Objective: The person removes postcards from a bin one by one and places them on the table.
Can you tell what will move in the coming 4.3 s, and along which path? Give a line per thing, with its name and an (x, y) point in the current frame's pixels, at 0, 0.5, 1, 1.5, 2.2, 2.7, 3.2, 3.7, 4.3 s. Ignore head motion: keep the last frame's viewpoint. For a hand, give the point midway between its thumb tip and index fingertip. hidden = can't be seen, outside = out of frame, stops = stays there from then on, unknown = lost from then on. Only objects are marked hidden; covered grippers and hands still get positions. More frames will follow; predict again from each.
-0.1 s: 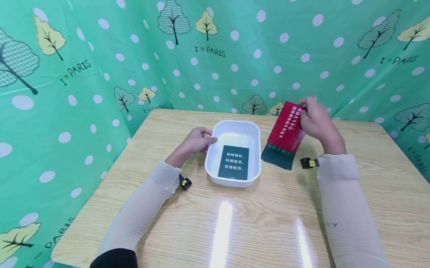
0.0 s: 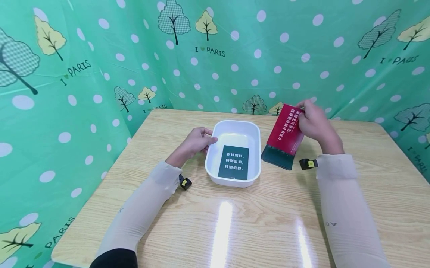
red postcard: (287, 130) (280, 140) (282, 144) stops
right hand: (298, 108) (290, 120) (284, 131) (281, 136) (280, 140) (278, 134) (263, 125) (243, 130) (233, 142)

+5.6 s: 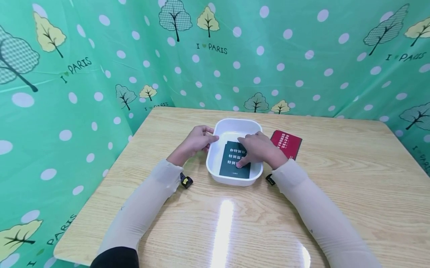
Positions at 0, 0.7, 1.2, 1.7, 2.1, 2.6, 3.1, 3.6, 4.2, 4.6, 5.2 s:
dark green postcard with three lines of text: (235, 159) (235, 157) (236, 155) (239, 144) (247, 131) (273, 117) (290, 120) (287, 133) (284, 141) (283, 143) (282, 146)
right hand: (235, 153) (234, 149) (236, 140) (242, 124) (254, 111) (290, 95) (307, 99) (301, 111) (295, 121) (287, 127) (285, 135)

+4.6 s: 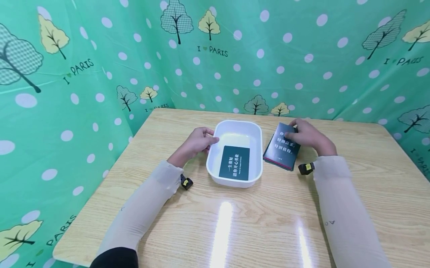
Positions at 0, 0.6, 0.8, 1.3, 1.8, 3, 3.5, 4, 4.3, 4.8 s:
right hand: (287, 129) (284, 137) (284, 139) (283, 140) (281, 129) (239, 137) (232, 151) (234, 158) stops

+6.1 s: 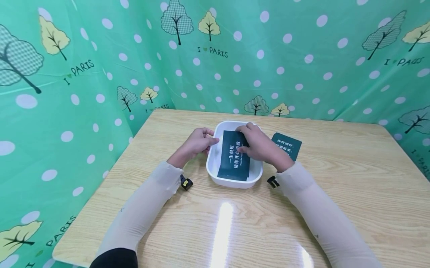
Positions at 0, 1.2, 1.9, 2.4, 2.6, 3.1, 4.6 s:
dark green postcard with two sideways lines of text: (235, 155) (244, 130) (277, 113) (292, 117) (292, 124) (286, 143) (282, 151)
right hand: (235, 140) (254, 112) (294, 94) (311, 98) (310, 104) (300, 120) (282, 139)

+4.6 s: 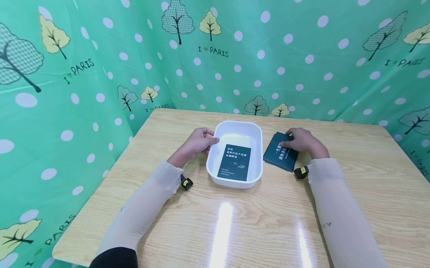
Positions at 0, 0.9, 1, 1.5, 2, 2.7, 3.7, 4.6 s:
right hand: (282, 139) (284, 135) (283, 131) (263, 120) (240, 132) (230, 152) (232, 156) (232, 157)

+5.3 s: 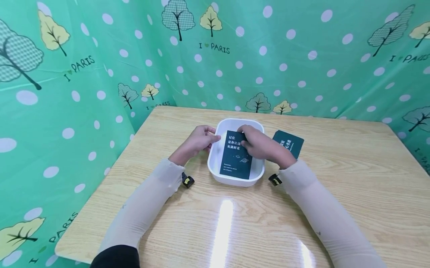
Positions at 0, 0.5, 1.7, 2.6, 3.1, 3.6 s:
dark green postcard with planet drawing: (236, 155) (246, 138) (292, 129) (284, 147) stops
right hand: (237, 137) (252, 118) (307, 110) (286, 132) (286, 136) (285, 137)

